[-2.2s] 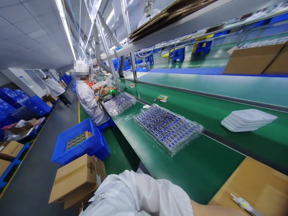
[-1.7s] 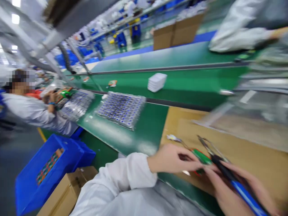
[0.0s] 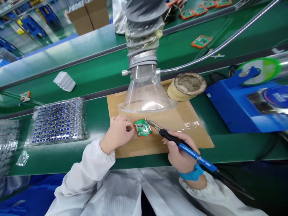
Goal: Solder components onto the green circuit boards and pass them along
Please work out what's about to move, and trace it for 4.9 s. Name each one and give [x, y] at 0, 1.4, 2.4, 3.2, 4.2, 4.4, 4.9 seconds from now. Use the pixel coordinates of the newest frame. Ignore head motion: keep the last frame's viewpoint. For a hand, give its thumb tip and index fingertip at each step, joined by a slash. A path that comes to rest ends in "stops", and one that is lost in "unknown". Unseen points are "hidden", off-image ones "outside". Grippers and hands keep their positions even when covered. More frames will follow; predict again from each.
blue and black soldering iron: [184, 148] [176, 148] [179, 150] [178, 151] [182, 153] stops
green circuit board in orange casing: [143, 128] [144, 124] [146, 122] stops
right hand: [166, 139]/[167, 133] [159, 141]/[160, 139] [162, 141]/[162, 139] [160, 142]/[161, 140] [163, 142]/[163, 139] stops

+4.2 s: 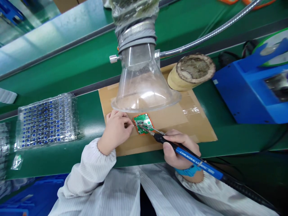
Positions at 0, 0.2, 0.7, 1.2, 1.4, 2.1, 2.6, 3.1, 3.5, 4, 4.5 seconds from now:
blue and black soldering iron: [184, 154] [180, 151] [182, 152] [186, 152] [183, 145] [169, 143] [167, 141] [169, 139] [152, 143] [152, 144] [170, 145]
green circuit board in orange casing: [143, 124] [144, 123] [143, 123] [144, 123] [146, 124] [108, 119] [78, 58] [1, 80] stops
green circuit board in orange casing: [106, 53] [106, 53] [106, 53] [106, 53] [106, 53] [106, 53] [106, 53] [105, 113] [132, 129] [133, 130] [141, 129]
left hand: [131, 125]/[132, 129] [131, 124]/[132, 129] [131, 125]/[132, 129] [131, 125]/[132, 129] [131, 125]/[132, 129] [106, 108]/[102, 110] [90, 72]/[87, 73] [104, 104]/[99, 111] [72, 121]/[76, 119] [55, 128]/[56, 129] [106, 130]/[106, 131]
right hand: [161, 141]/[162, 138] [161, 142]/[161, 139] [161, 141]/[162, 139] [164, 141]/[165, 138] [161, 136]/[165, 129] [153, 136]/[157, 123] [155, 137]/[156, 126] [155, 138]/[158, 126] [144, 141]/[141, 128] [142, 139]/[141, 130] [153, 136]/[154, 127]

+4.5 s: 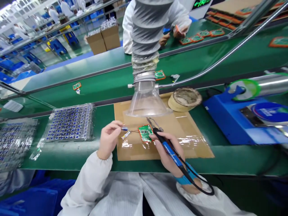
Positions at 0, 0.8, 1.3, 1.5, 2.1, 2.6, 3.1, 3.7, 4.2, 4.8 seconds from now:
blue and black soldering iron: [169, 149] [166, 143] [164, 142] [166, 140] [182, 148] [177, 151] [175, 153] [175, 154] [182, 152] [187, 153]
green circuit board in orange casing: [146, 133] [150, 128] [150, 127] [151, 126] [149, 129] [147, 127] [147, 126] [148, 125] [148, 123] [150, 124]
small blue component: [124, 128] [131, 136] [136, 141] [135, 139] hidden hidden hidden hidden hidden hidden
left hand: [121, 128]/[120, 131] [148, 141]/[147, 148] [146, 140]/[147, 147] [147, 139]/[148, 142] [137, 133]/[137, 137] stops
right hand: [156, 141]/[157, 134] [149, 137]/[153, 131] [149, 137]/[152, 131] [149, 135]/[153, 130] [165, 141]/[165, 137] [161, 145]/[161, 141] [159, 146]/[159, 143] [159, 145]/[160, 143] [165, 144]/[166, 141] [170, 144]/[171, 142]

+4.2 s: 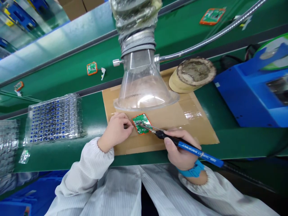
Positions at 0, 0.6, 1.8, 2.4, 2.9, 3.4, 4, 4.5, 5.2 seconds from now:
blue and black soldering iron: [185, 146] [192, 148] [203, 134] [201, 134] [194, 136] [154, 137] [156, 129] [160, 133] [158, 137]
green circuit board in orange casing: [142, 124] [146, 125] [69, 56] [69, 56] [69, 56] [69, 56] [58, 76] [72, 80] [100, 100]
green circuit board in orange casing: [92, 68] [92, 68] [74, 75] [75, 83] [136, 129] [134, 123] [138, 122] stops
left hand: [131, 126]/[131, 131] [131, 126]/[131, 131] [80, 76]/[79, 76] [76, 93]/[74, 91] [126, 132]/[125, 133] [125, 128]/[124, 127] [70, 79]/[68, 80] [75, 86]/[67, 90] [94, 116]/[97, 113]
right hand: [164, 138]/[164, 135] [170, 138]/[171, 135] [183, 124]/[187, 120] [183, 124]/[184, 120] [176, 127]/[177, 122] [145, 133]/[142, 122] [151, 125]/[145, 118] [151, 127]/[149, 118] [148, 132]/[146, 120]

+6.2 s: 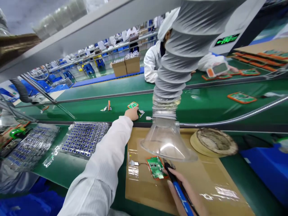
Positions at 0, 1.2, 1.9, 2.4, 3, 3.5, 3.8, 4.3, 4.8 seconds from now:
blue and black soldering iron: [179, 191] hidden [179, 196] [179, 193] [176, 193] [206, 214] [196, 210] [194, 211] [195, 214]
green circuit board in orange casing: [133, 106] [136, 134] stops
small blue component: hidden [89, 135] [93, 149] hidden hidden hidden hidden hidden hidden
left hand: [135, 114]/[136, 109] [91, 137]/[92, 138] [102, 148]/[102, 149] [162, 187]/[158, 187] [153, 174]/[152, 178] [147, 167]/[146, 171] stops

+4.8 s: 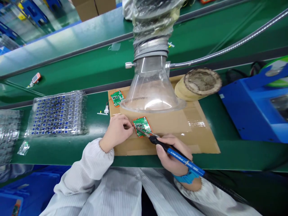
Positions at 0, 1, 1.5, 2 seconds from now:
blue and black soldering iron: [174, 154] [221, 142] [220, 146] [221, 148]
green circuit board in orange casing: [142, 127] [125, 124] hidden hidden
left hand: [131, 127]/[131, 132] [119, 117]/[114, 119] unknown
right hand: [156, 144]/[157, 141] [199, 129]/[201, 129] [192, 133]/[199, 128] [191, 135]/[198, 129]

